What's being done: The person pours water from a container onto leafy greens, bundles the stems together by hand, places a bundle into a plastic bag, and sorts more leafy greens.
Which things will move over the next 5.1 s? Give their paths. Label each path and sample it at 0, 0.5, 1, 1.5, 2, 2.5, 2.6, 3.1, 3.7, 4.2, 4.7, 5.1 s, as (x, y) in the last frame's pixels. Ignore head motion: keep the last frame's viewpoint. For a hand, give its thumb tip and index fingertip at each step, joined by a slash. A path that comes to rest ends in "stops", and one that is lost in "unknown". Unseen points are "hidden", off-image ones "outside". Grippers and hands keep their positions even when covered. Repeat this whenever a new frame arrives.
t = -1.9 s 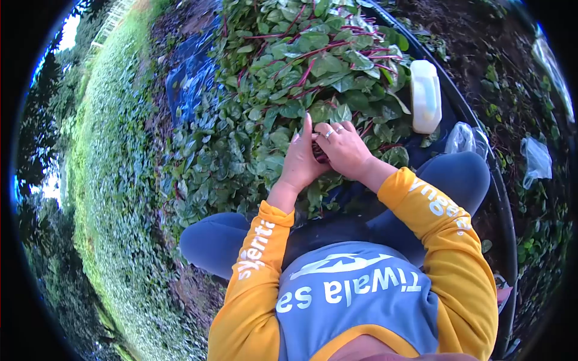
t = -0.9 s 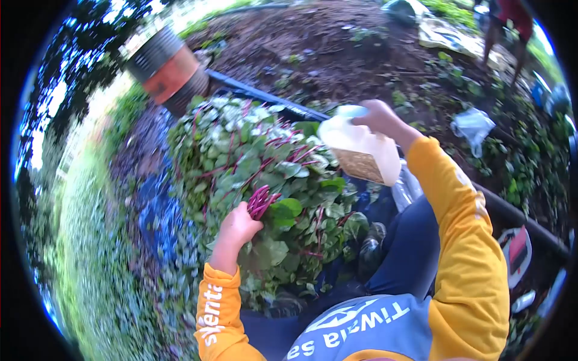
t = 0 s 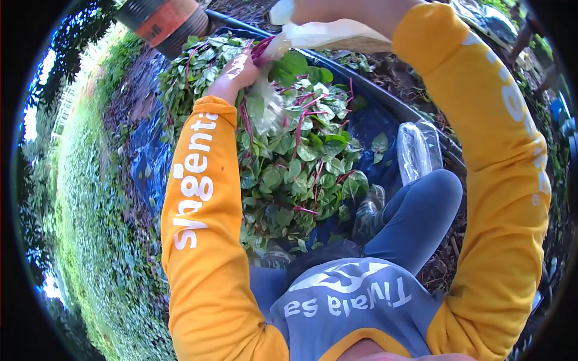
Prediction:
white plastic jug: (339, 32) (381, 9) (351, 20) (365, 109) (366, 110) (354, 124) (354, 124) (354, 124) (384, 110) (385, 124) stops
bunch of red-stemmed leafy greens: (273, 61) (319, 92) (260, 53) (201, 91) (238, 158) (314, 214) (323, 214) (337, 210) (342, 209) (343, 214) (336, 221) (323, 227)
left hand: (258, 69)/(252, 58) (298, 89)/(300, 81) (235, 61)/(238, 46) (180, 89)/(182, 71) (214, 158)/(215, 144) (299, 208)/(297, 195) (313, 211)/(308, 198) (341, 171)/(332, 163) (374, 131)/(373, 125) (340, 181)/(341, 175) (329, 187)/(326, 182) (267, 184)/(268, 175)
right hand: (303, 33)/(295, 23) (302, 55)/(298, 50) (321, 22)/(320, 11) (369, 102)/(381, 101) (371, 108)/(381, 96) (315, 219)/(298, 180) (323, 217)/(308, 181) (339, 211)/(337, 205) (339, 213)/(336, 209) (343, 219)/(342, 217) (337, 225)/(337, 222) (328, 230)/(327, 228)

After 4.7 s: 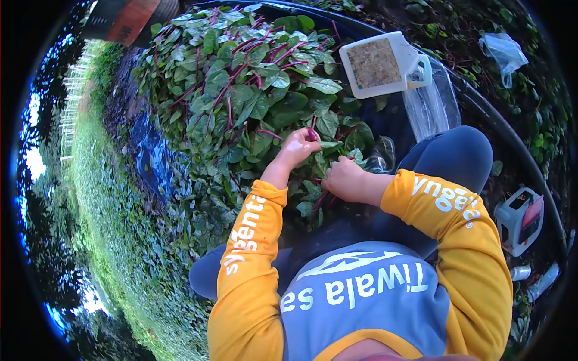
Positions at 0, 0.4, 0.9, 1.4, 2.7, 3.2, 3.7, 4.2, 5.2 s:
bunch of red-stemmed leafy greens: (334, 185) (319, 194) (298, 205) (323, 208) (287, 206) (293, 191) (290, 187) (276, 181) (275, 183)
left hand: (321, 146)/(317, 140) (240, 157)/(240, 146) (281, 193)/(290, 190) (294, 197)/(298, 195) (272, 200)/(271, 188) (234, 135)/(234, 128) (230, 139)/(230, 126) (257, 156)/(260, 149) (242, 199)/(237, 193)
right hand: (336, 190)/(335, 186) (325, 197)/(323, 194) (298, 203)/(288, 196) (325, 205)/(323, 203) (284, 202)/(280, 195) (294, 188)/(286, 185) (292, 183)/(285, 179) (271, 171)/(267, 165) (283, 179)/(271, 172)

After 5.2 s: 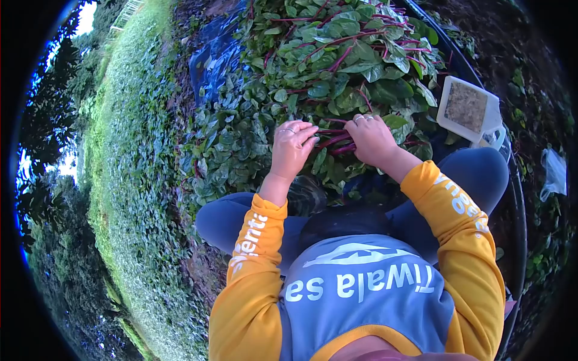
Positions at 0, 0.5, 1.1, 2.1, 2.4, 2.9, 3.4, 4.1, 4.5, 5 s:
bunch of red-stemmed leafy greens: (350, 142) (346, 150) (346, 153) (347, 149) (364, 132) (368, 133) (374, 119) (378, 125) (381, 119) (374, 122)
left hand: (312, 137)/(313, 128) (288, 129)/(291, 125) (302, 133)/(296, 131) (349, 162)/(340, 127) (356, 142)/(349, 121) (336, 67)/(331, 62) (341, 54)/(344, 51) (353, 42)/(354, 37) (358, 52)/(357, 47) (353, 106)/(362, 103)
right hand: (360, 143)/(353, 131) (354, 147)/(347, 138) (352, 146)/(346, 139) (352, 149)/(343, 130) (369, 138)/(356, 108) (372, 124)/(367, 119) (378, 110)/(377, 103) (387, 118)/(371, 100) (393, 121)/(385, 100) (388, 112)/(378, 95)

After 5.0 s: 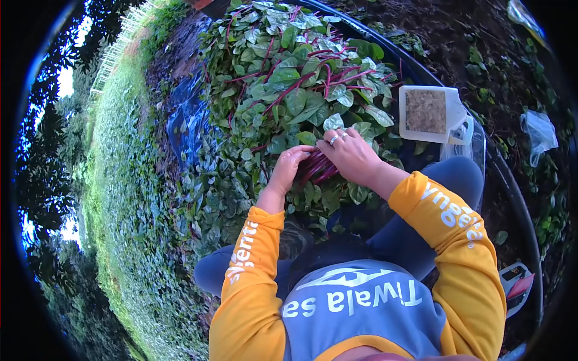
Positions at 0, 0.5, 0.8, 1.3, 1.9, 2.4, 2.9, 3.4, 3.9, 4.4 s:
bunch of red-stemmed leafy greens: (327, 165) (323, 193) (325, 201) (322, 204) (328, 178) (322, 177) (328, 195) (331, 199) (336, 207) (342, 209)
left hand: (306, 155)/(314, 149) (304, 148)/(307, 157) (314, 168)/(316, 162) (300, 171)/(300, 160) (296, 94)/(293, 86) (308, 146)/(307, 139) (243, 155)/(244, 153) (275, 182)/(266, 179) (313, 181)/(314, 165) (302, 183)/(302, 179)
right hand: (335, 154)/(322, 140) (324, 189)/(308, 182) (324, 199)/(308, 194) (321, 200)/(317, 196) (329, 166)/(325, 159) (322, 167)/(318, 157) (331, 185)/(326, 181) (334, 187)/(328, 185) (335, 198)/(320, 192) (343, 198)/(328, 199)

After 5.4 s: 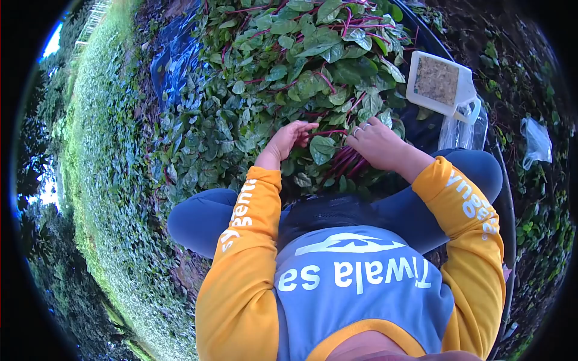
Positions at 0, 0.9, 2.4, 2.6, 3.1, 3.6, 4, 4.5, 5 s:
bunch of red-stemmed leafy greens: (357, 157) (350, 154) (336, 147) (335, 131) (339, 103) (338, 91) (341, 94) (345, 91) (333, 103)
left hand: (310, 126)/(316, 121) (331, 135)/(331, 126) (303, 108)/(316, 108) (319, 100)/(302, 82) (334, 109)/(328, 58) (313, 21)/(312, 15) (294, 20)/(295, 13) (302, 53)/(319, 50) (319, 81)/(320, 77)
right hand: (364, 147)/(356, 141) (353, 144)/(350, 141) (336, 138)/(328, 130) (337, 123)/(326, 110) (344, 107)/(336, 82) (353, 88)/(348, 79) (354, 91)/(348, 82) (351, 81)/(346, 71) (344, 94)/(337, 85)

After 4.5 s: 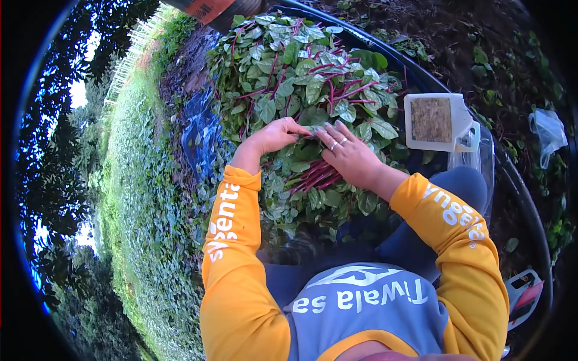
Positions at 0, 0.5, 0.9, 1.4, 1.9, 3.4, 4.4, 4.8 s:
bunch of red-stemmed leafy greens: (331, 171) (327, 181) (327, 185) (326, 189) (328, 188) (326, 182) (323, 188) (320, 186)
left hand: (295, 141)/(309, 134) (313, 163)/(314, 159) (314, 168)/(314, 167) (248, 177)/(235, 170) (291, 123)/(293, 119) (312, 163)/(315, 158) (283, 183)/(279, 160) (289, 179)/(287, 174)
right hand: (335, 161)/(330, 153) (335, 172)/(328, 164) (335, 179)/(328, 171) (339, 185)/(328, 175) (336, 183)/(329, 177) (330, 171)/(319, 162) (337, 186)/(320, 173) (334, 186)/(316, 173)

